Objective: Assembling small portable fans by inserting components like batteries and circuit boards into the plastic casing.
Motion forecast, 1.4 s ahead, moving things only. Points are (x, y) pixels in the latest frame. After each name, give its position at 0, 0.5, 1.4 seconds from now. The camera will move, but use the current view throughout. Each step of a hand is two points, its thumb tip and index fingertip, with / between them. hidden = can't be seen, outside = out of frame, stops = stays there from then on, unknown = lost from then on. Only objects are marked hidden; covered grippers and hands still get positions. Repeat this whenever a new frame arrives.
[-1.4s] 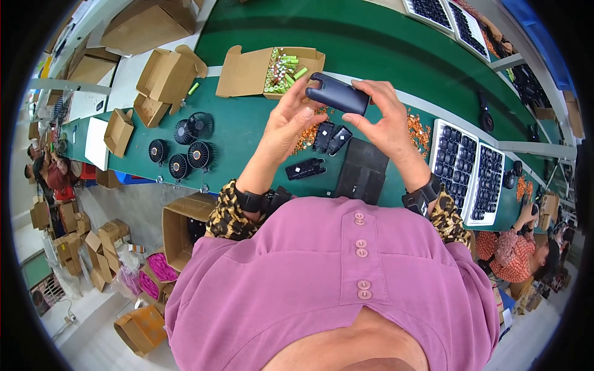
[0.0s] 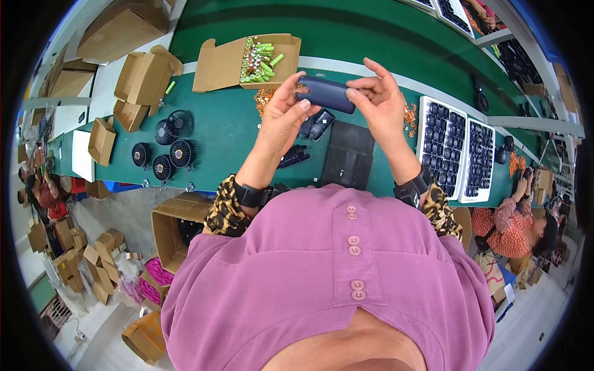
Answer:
right hand: (347, 93)/(364, 60) (361, 86)/(352, 90) (363, 86)/(349, 98)

